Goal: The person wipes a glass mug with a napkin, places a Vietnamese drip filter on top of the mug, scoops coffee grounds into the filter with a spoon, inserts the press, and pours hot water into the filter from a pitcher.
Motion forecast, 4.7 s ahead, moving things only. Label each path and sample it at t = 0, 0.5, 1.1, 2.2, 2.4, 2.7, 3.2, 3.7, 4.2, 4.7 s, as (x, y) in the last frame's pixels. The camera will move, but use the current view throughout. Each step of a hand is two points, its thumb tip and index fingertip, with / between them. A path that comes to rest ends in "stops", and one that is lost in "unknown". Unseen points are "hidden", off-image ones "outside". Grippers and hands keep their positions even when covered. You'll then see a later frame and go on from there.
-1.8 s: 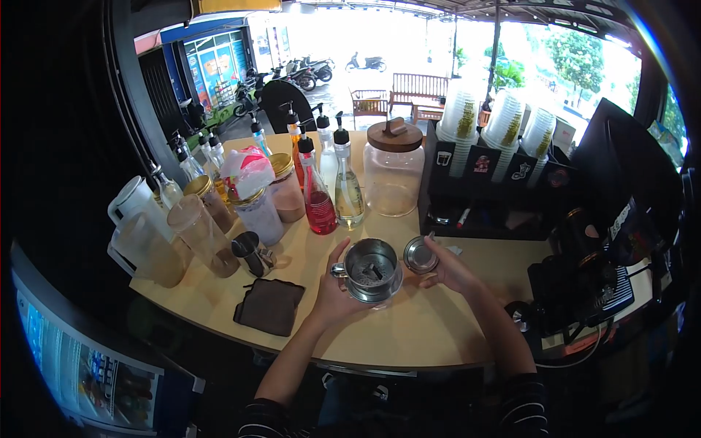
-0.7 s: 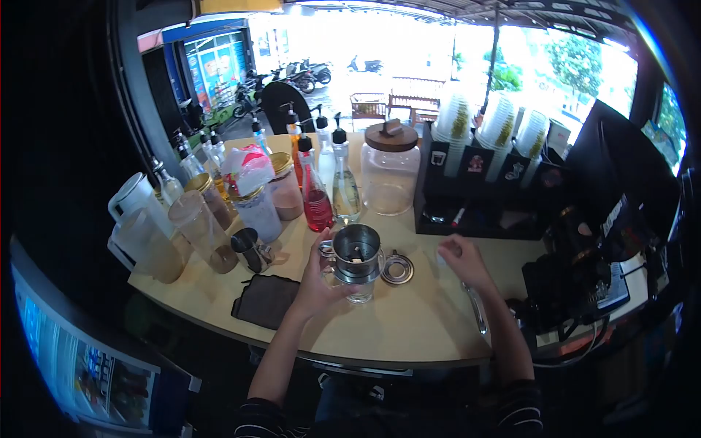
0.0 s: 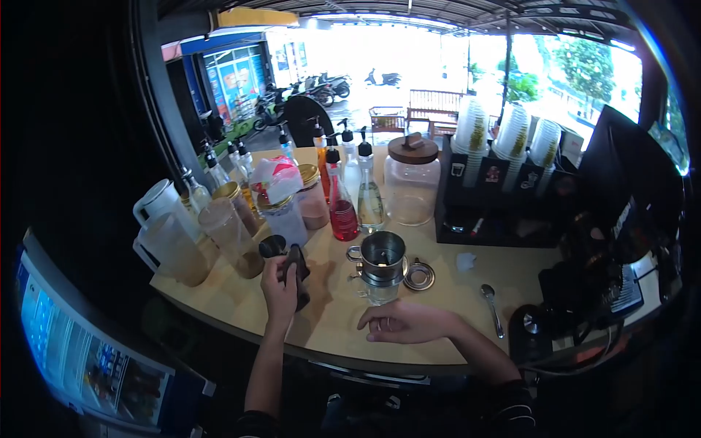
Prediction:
dark folded cloth: (296, 276) (330, 280) (306, 272) (313, 279) (303, 281) (320, 276) (316, 293) (426, 306) (447, 313) (447, 313)
tall clear plastic coffee container: (232, 239) (232, 239) (232, 239) (232, 239) (232, 239) (231, 235) (229, 258) (318, 248) stops
translucent plastic container lid: (216, 214) (216, 214) (216, 214) (216, 214) (216, 214) (219, 213) (215, 234) (313, 218) (302, 219) (301, 212)
left hand: (294, 265)/(290, 261) (341, 268)/(338, 249) (380, 283)/(362, 224) (295, 296)/(299, 280) (231, 257)/(211, 242) (243, 248)/(217, 228) (243, 286)/(216, 248) (337, 271)/(302, 237) (339, 276)/(304, 242) (303, 249)/(321, 248)
right hand: (373, 339)/(367, 328) (414, 305)/(416, 307) (376, 265)/(394, 232) (308, 308)/(321, 288) (296, 301)/(304, 274) (309, 296)/(315, 274) (319, 308)/(313, 295) (438, 315)/(438, 292) (284, 228)/(321, 201) (312, 249)/(290, 214)

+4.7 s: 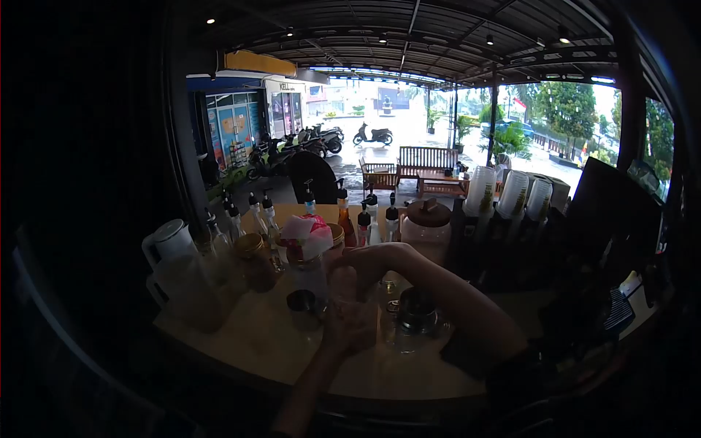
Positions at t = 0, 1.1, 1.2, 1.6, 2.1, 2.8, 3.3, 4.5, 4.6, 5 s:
tall clear plastic coffee container: (352, 301) (352, 311) (351, 304) (350, 304) (309, 322) (342, 327) (346, 321) (353, 307) (349, 308) (338, 318)
translucent plastic container lid: (347, 269) (356, 260) (377, 247) (433, 289) hidden hidden hidden hidden hidden hidden
white plastic spoon: hidden hidden hidden hidden hidden (342, 336) hidden (370, 312) (368, 311) (355, 324)
left hand: (335, 303)/(349, 302) (373, 333)/(345, 300) (372, 332)/(345, 295) (375, 328)/(344, 297) (341, 349)/(304, 313) (361, 342)/(324, 305) (374, 335)/(330, 302) (370, 336)/(328, 301) (365, 338)/(323, 302) (355, 347)/(319, 311)
right hand: (359, 303)/(332, 271) (376, 283)/(338, 251) (392, 277)/(361, 233) (423, 305)/(434, 278) (428, 344)/(425, 315) (439, 316)/(441, 298) (357, 342)/(354, 334) (389, 311)/(376, 310) (384, 309)/(373, 309) (376, 313)/(364, 313)

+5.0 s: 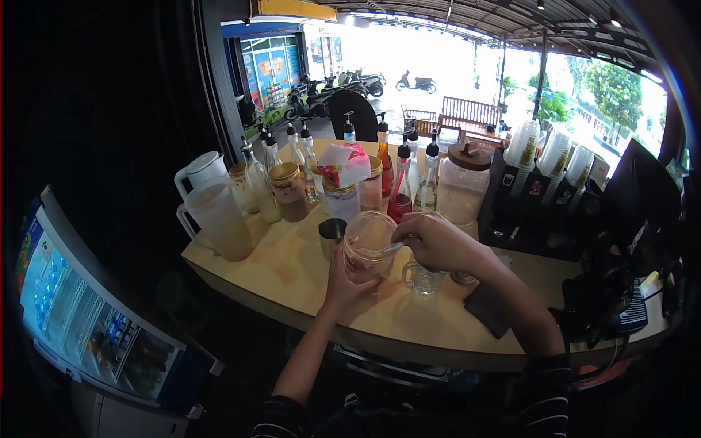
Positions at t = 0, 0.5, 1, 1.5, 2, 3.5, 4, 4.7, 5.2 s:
white plastic spoon: (386, 251) (379, 249) (377, 249) (428, 216) (478, 226) (471, 236) (472, 230) (416, 212) (378, 246)
left hand: (382, 280)/(350, 239) (378, 279)/(345, 241) (378, 281)/(343, 241) (389, 276)/(361, 244) (389, 275)/(359, 243) (388, 275)/(356, 244) (387, 276)/(356, 243) (388, 283)/(359, 247) (387, 286)/(361, 251)
right hand: (408, 242)/(396, 241) (407, 237)/(394, 236) (410, 239)/(401, 236) (460, 218)/(451, 215) (502, 239)/(498, 229) (492, 250)/(489, 241) (491, 243)/(488, 234) (449, 214)/(441, 205) (442, 237)/(439, 223)

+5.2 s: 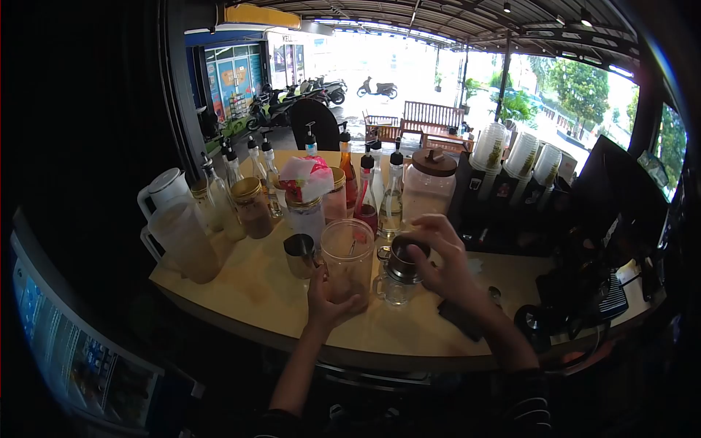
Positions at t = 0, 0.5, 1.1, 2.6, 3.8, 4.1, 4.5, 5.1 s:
tall clear plastic coffee container: (347, 263) (360, 234) stops
small stainless steel pitcher: (300, 255) (300, 255) (298, 262) (456, 259) (442, 223) (440, 224) (438, 223) (445, 221)
left hand: (359, 301)/(329, 267) (362, 276)/(336, 248) (315, 271)/(286, 243) (401, 289)/(381, 251) (411, 281)/(392, 250) stops
right hand: (413, 251)/(408, 236) (437, 292)/(443, 279) (433, 291)/(436, 281) (483, 249)/(492, 253) (443, 207)/(459, 205) (441, 210)/(456, 206) (437, 209)/(454, 205) (446, 208)/(462, 205)

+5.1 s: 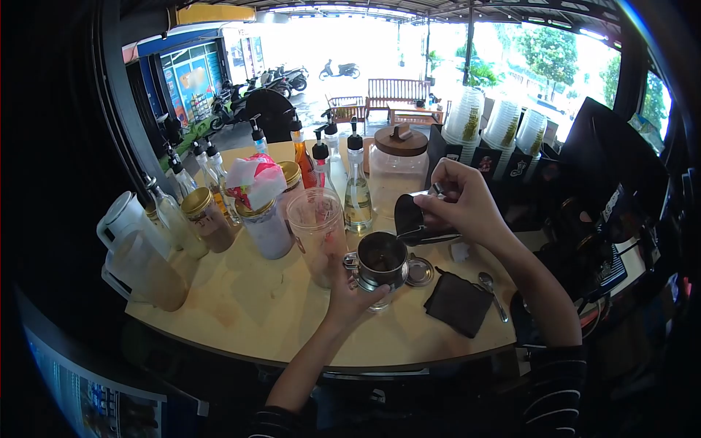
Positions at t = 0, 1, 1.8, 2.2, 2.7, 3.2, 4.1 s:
small stainless steel pitcher: (419, 218) (499, 284) (451, 292) (456, 301) (456, 286) stops
left hand: (388, 288)/(363, 253) (388, 287)/(362, 252) (386, 287)/(359, 250) (386, 287)/(359, 251) (385, 286)/(360, 250) (390, 285)/(366, 248) (397, 285)/(377, 248)
right hand: (419, 201)/(440, 194) (468, 212)/(479, 219) (445, 251)/(449, 258) (449, 261)/(453, 269) (445, 258)/(449, 265) (447, 261)/(452, 256) (452, 250)/(443, 240)

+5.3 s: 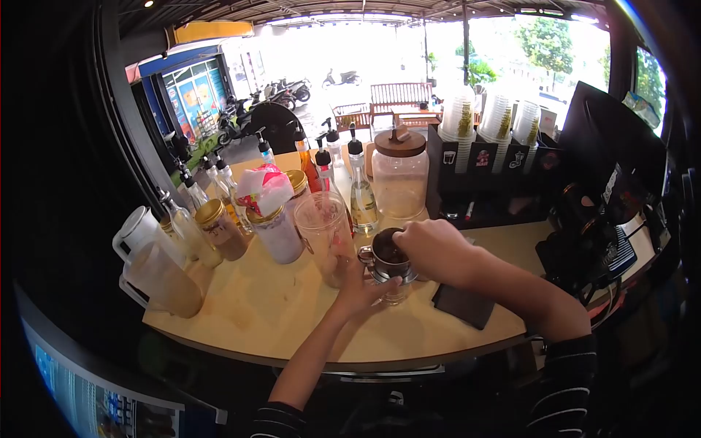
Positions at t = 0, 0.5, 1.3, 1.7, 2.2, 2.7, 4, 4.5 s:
tall clear plastic coffee container: (328, 238) (328, 238) (328, 238) (328, 238) (328, 238) (328, 238) (327, 237) (308, 231)
left hand: (399, 281)/(381, 251) (400, 281)/(383, 249) (397, 282)/(372, 241) (413, 275)/(380, 235) (402, 270)/(380, 224) (399, 272)/(385, 222) (367, 269)/(322, 244) (334, 246)/(290, 224)
right hand: (415, 255)/(413, 250) (418, 247)/(412, 241) (420, 244)/(412, 239) (417, 243)/(412, 236) (422, 238)/(413, 229) (428, 247)/(417, 239) (428, 251)/(414, 245) (431, 251)/(413, 247)

